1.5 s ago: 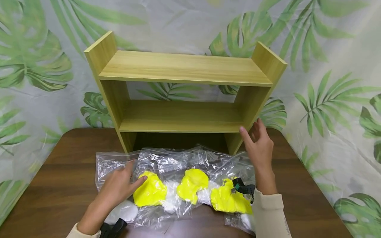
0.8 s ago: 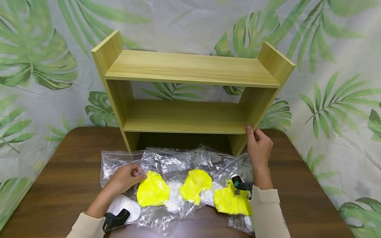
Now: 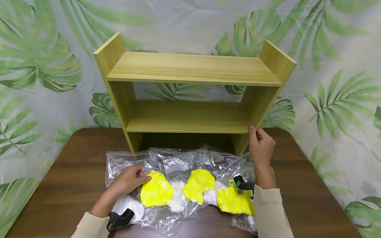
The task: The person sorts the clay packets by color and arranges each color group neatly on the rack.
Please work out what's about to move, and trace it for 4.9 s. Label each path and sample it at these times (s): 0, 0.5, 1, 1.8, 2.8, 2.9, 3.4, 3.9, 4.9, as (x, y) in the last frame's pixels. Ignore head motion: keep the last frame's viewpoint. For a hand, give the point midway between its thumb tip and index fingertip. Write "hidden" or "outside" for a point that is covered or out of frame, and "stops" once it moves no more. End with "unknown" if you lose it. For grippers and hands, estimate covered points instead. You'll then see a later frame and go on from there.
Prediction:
yellow clay in clear bag: (157, 189) (155, 188) (155, 187) (150, 179) (151, 178) (150, 177) (151, 170) (151, 157) (154, 95)
left hand: (150, 177) (152, 175) (152, 170) (147, 163) (145, 162) (145, 161) (144, 154) (143, 142) (141, 74)

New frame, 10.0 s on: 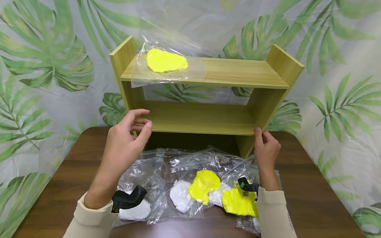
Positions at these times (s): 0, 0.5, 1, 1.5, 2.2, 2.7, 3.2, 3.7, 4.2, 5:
yellow clay in clear bag: (204, 184) (204, 184) (204, 184) (204, 184) (204, 184) (204, 185) (201, 183) (191, 178) (191, 178) (187, 178)
left hand: (153, 118) (165, 144) (171, 157) (177, 170) (180, 181) (186, 184) (184, 182) (175, 173) (184, 175) (185, 175)

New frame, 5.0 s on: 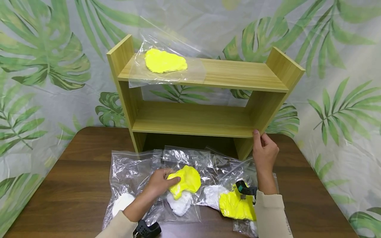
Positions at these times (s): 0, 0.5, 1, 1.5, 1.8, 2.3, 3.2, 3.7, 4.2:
yellow clay in clear bag: (185, 180) (186, 177) (187, 175) (189, 175) (190, 177) (190, 178) (194, 167) (204, 154) (216, 125)
left hand: (182, 177) (183, 172) (183, 170) (183, 169) (185, 172) (185, 170) (189, 160) (198, 144) (207, 114)

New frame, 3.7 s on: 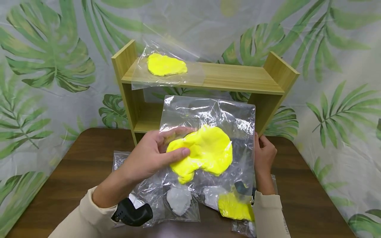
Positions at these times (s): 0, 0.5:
yellow clay in clear bag: (202, 151) (212, 124)
left hand: (196, 143) (204, 114)

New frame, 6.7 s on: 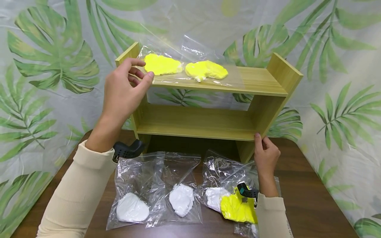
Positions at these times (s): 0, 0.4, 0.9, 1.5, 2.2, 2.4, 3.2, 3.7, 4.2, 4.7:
left hand: (152, 69) (140, 80) (130, 94) (133, 113) (140, 123) stops
right hand: (260, 141) (260, 141) (260, 141) (260, 141) (260, 142) (260, 142) (258, 138) (262, 140) (264, 155) (272, 174)

